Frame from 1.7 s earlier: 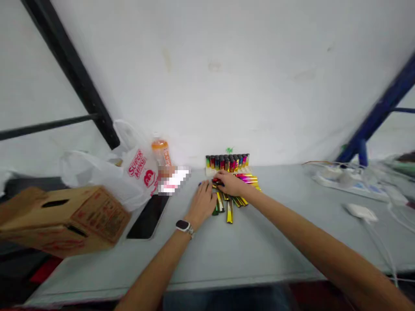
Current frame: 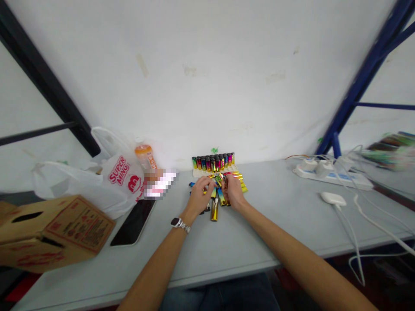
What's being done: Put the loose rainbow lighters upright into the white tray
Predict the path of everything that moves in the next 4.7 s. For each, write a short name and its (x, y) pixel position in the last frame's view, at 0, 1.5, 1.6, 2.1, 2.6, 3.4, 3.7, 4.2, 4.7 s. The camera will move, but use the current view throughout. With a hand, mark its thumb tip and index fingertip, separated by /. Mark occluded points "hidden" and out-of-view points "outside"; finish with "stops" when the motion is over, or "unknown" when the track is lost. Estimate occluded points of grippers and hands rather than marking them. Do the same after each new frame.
pink-gold rainbow lighter: (225, 181) (220, 165) (221, 164) (221, 162) (221, 162) (221, 162) (221, 162) (221, 162) hidden
blue-gold rainbow lighter: hidden (208, 193) (208, 192) (211, 181) (226, 177) (223, 184) (224, 184) (225, 184) (215, 183)
left hand: (214, 183)/(217, 188) (217, 194)/(210, 195) (217, 194)/(210, 195) (212, 182)/(211, 182) (213, 182)/(212, 185) (205, 182)/(204, 185) (204, 188)/(199, 185) (205, 189)/(200, 185) (200, 188)/(193, 184)
right hand: (226, 173)/(225, 187) (221, 164)/(218, 162) (222, 163)/(219, 160) (219, 171)/(220, 171) (227, 168)/(225, 177) (217, 182)/(218, 189) (218, 182)/(220, 189) (219, 181)/(221, 189) (208, 182)/(210, 183)

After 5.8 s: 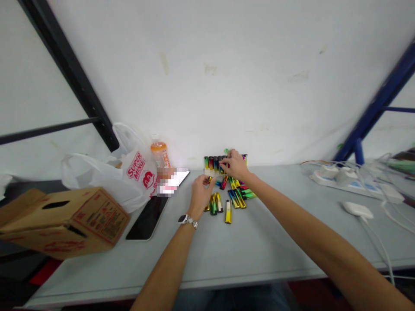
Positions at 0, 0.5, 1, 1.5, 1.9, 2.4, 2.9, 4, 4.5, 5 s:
blue-gold rainbow lighter: (207, 181) (226, 180) (240, 178) (240, 181) (240, 183) (232, 181) (217, 164) hidden hidden hidden
green-gold rainbow lighter: (219, 203) (219, 203) hidden hidden hidden (218, 197) (215, 194) (220, 181) (229, 179) (233, 181)
left hand: (215, 179)/(212, 181) (226, 180)/(224, 178) (232, 189)/(229, 194) (228, 184)/(227, 195) (228, 185)/(226, 195) (223, 196)/(218, 193) (223, 195)/(217, 194) (222, 178)/(220, 179) (225, 181)/(222, 182) (228, 189)/(227, 195)
right hand: (221, 165)/(221, 163) (229, 173)/(228, 190) (235, 172)/(234, 178) (233, 180)/(233, 190) (233, 180)/(235, 190) (226, 180)/(227, 180) (214, 165)/(213, 163) (223, 176)/(222, 182) (231, 175)/(233, 180) unknown

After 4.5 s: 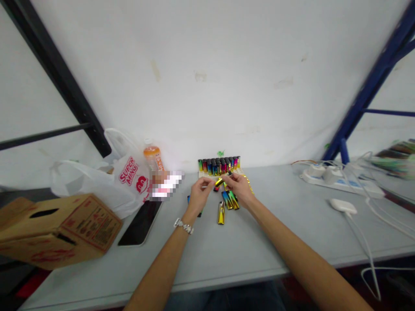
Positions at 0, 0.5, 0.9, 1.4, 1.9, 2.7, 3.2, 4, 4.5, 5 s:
green-gold rainbow lighter: (220, 181) (225, 183) (228, 184) (229, 182) (216, 172) (204, 166) stops
blue-gold rainbow lighter: (189, 200) (189, 200) (189, 200) hidden hidden (205, 197) (205, 191) (216, 185) (229, 184) (228, 183)
left hand: (217, 183)/(215, 184) (221, 190)/(220, 197) (218, 187)/(218, 195) (215, 188)/(215, 193) (208, 184)/(212, 186) (209, 197)/(202, 202) (209, 193)/(205, 196) (220, 190)/(218, 181) (220, 190)/(218, 191) (222, 194)/(219, 196)

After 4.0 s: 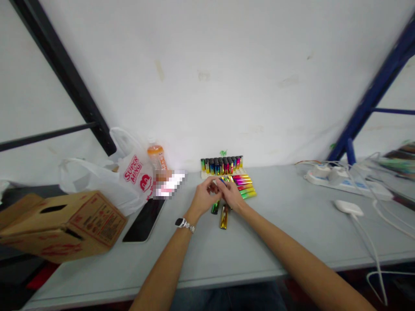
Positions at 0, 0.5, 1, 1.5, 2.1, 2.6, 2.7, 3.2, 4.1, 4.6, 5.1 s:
blue-gold rainbow lighter: (219, 184) (231, 184) (230, 182) (218, 172) (202, 166) (202, 166) (200, 165) (203, 166) (203, 166) (203, 166) hidden
green-gold rainbow lighter: (215, 206) (215, 206) (215, 206) (218, 200) (217, 199) (215, 192) (213, 191) (217, 186) (231, 184) (223, 180) (203, 166)
left hand: (222, 189)/(221, 181) (222, 190)/(220, 190) (224, 193)/(221, 195) (222, 204)/(213, 202) (221, 203)/(213, 203) (217, 195)/(212, 198) (217, 192)/(212, 194) (223, 187)/(222, 184) (220, 191)/(219, 194) stops
right hand: (217, 180)/(219, 193) (224, 180)/(227, 190) (224, 179)/(225, 187) (214, 175)/(215, 173) (202, 165)/(202, 164) (200, 166)/(200, 160) (200, 168)/(200, 160) (218, 183)/(217, 190) (224, 182)/(227, 193) (217, 181)/(217, 183) (202, 166)/(203, 165)

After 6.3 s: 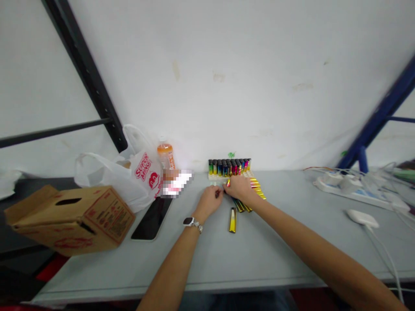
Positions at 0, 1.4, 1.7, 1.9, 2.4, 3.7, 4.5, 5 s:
red-gold rainbow lighter: (228, 183) (240, 187) (241, 188) (241, 186) (234, 178) (222, 170) stops
blue-gold rainbow lighter: (239, 205) (239, 205) (239, 205) (239, 205) (239, 205) (239, 197) (241, 183) (242, 184)
right hand: (224, 184)/(231, 184) (241, 179)/(239, 190) (241, 177)/(239, 191) (243, 178)/(239, 190) (228, 178)/(228, 177) (233, 196)/(238, 194) (237, 178)/(234, 183) unknown

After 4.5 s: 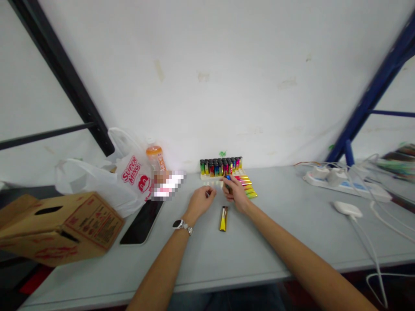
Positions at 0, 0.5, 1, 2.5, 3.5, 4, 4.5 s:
green-gold rainbow lighter: (223, 219) (223, 219) (223, 219) (215, 181) hidden hidden (226, 185)
left hand: (216, 191)/(215, 196) (217, 191)/(216, 197) (219, 194)/(216, 200) (217, 192)/(214, 194) (222, 195)/(219, 198) stops

